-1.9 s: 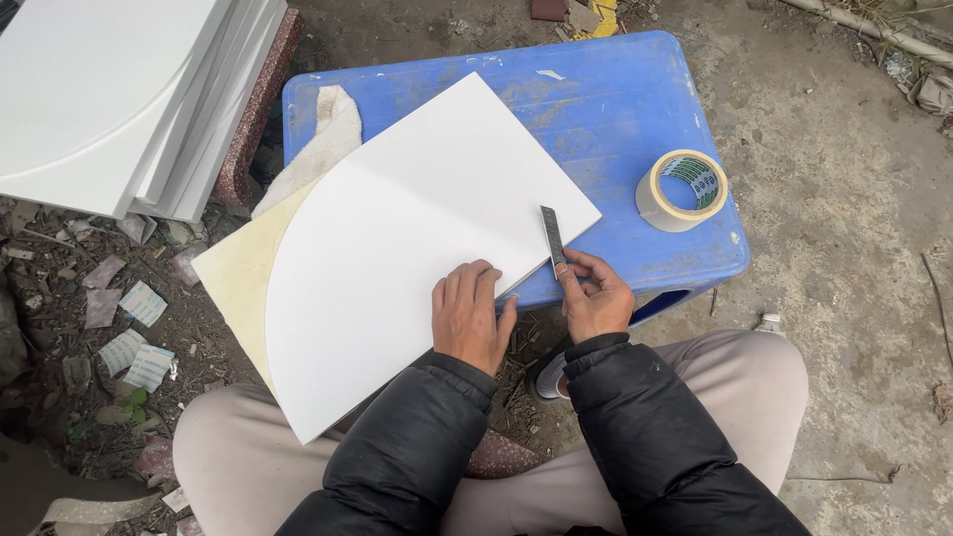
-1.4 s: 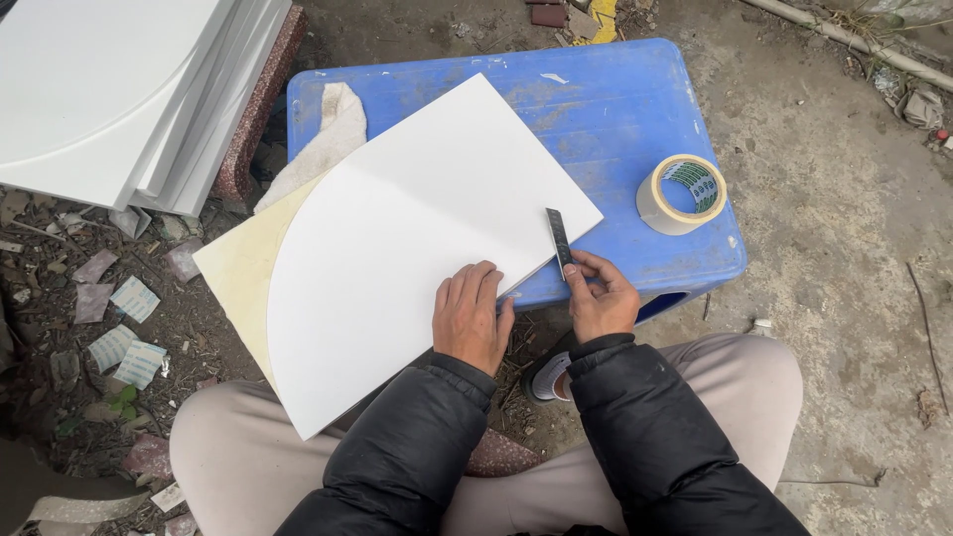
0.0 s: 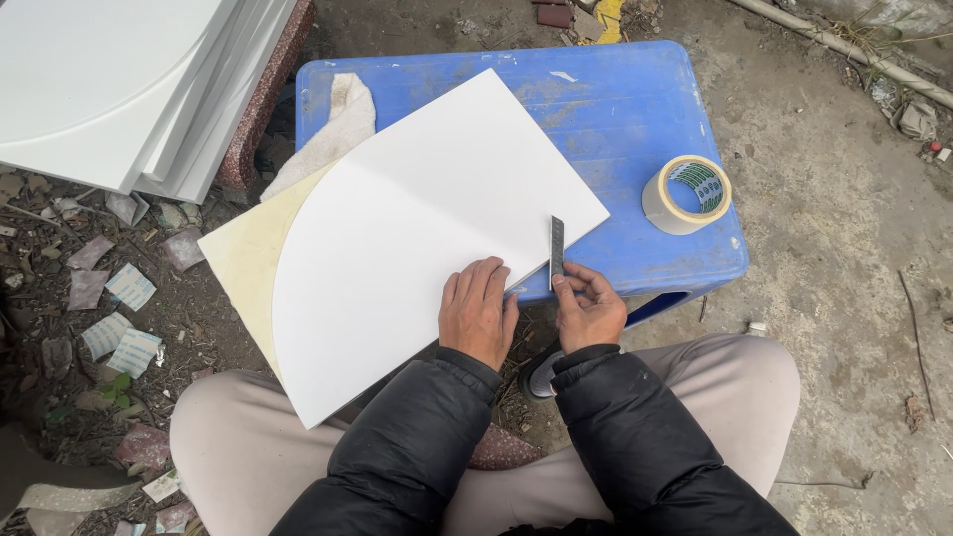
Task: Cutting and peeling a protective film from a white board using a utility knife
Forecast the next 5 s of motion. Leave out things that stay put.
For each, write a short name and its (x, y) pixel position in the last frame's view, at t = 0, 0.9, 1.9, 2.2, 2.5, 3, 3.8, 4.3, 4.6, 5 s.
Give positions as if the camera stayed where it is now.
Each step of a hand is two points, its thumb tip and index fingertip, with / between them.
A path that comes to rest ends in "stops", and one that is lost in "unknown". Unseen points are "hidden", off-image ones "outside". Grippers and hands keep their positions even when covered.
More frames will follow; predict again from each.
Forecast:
white board with curved edge and cream corner: (411, 240) (411, 240) (415, 230) (421, 225) (425, 223) (425, 222) (418, 223) stops
dark utility knife blade: (557, 250) (533, 276) (527, 287) (521, 276) (522, 274) (526, 262) (495, 309) (660, 272) (635, 243) (633, 240)
left hand: (513, 293)/(507, 273) (508, 300)/(501, 276) (293, 334)/(232, 332) (304, 337)/(294, 345) (326, 336)/(309, 342) (345, 330)/(321, 341) (348, 343)/(270, 333) (527, 229)/(536, 230) (564, 342)/(552, 344) (439, 308)/(484, 310)
right hand: (560, 280)/(567, 270) (539, 302)/(547, 291) (538, 310)/(546, 297) (538, 297)/(542, 283) (537, 297)/(542, 283) (545, 283)/(550, 269) (516, 331)/(522, 314) (660, 296)/(675, 279) (642, 260)/(662, 242) (613, 248)/(635, 226)

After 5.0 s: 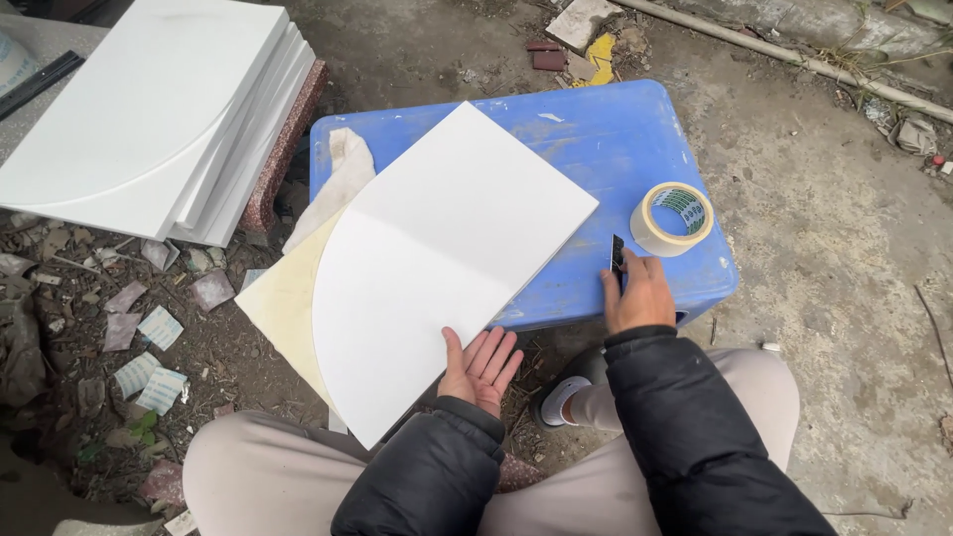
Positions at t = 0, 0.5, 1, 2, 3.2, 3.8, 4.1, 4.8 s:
white board with curved edge and cream corner: (418, 264) (415, 265) (384, 237) (382, 229) (478, 250) (426, 253) (426, 249) (429, 271)
left hand: (438, 334)/(483, 335) (413, 337)/(422, 333) (307, 287)/(323, 290) (303, 277)/(319, 280) (337, 285)/(297, 269) (330, 266)/(338, 285) (293, 256)/(314, 247) (320, 301)/(320, 319)
right hand: (605, 273)/(625, 251) (697, 265)/(698, 283) (662, 221)/(708, 179) (667, 108)/(710, 45) (646, 263)/(623, 230) (675, 192)/(626, 222) (675, 189)/(625, 222) (571, 272)/(639, 214)

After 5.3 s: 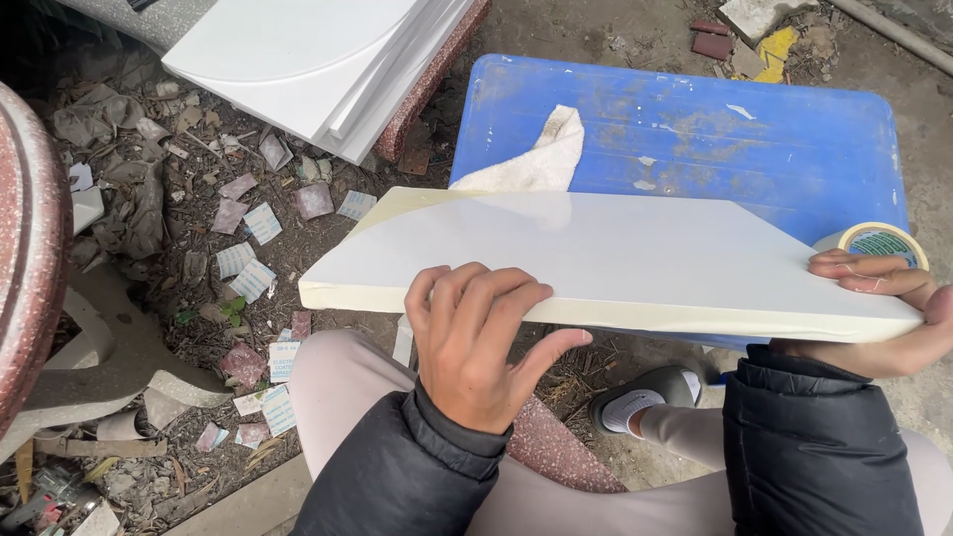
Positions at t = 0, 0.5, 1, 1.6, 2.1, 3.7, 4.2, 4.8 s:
white board with curved edge and cream corner: (596, 259) (599, 258) (599, 260) (594, 255) (593, 259) (596, 265) (590, 252) (618, 246)
left hand: (587, 330)/(543, 296) (581, 313)/(562, 301) (601, 333)/(564, 297) (565, 276)/(553, 301) (596, 307)/(554, 289) (293, 254)/(225, 192) (299, 254)/(361, 211) (318, 263)/(358, 234)
right hand: (789, 288)/(868, 282) (916, 288)/(853, 297) (939, 293)/(854, 300) (940, 293)/(855, 302) (932, 302)/(852, 311) (838, 278)/(833, 280) unknown

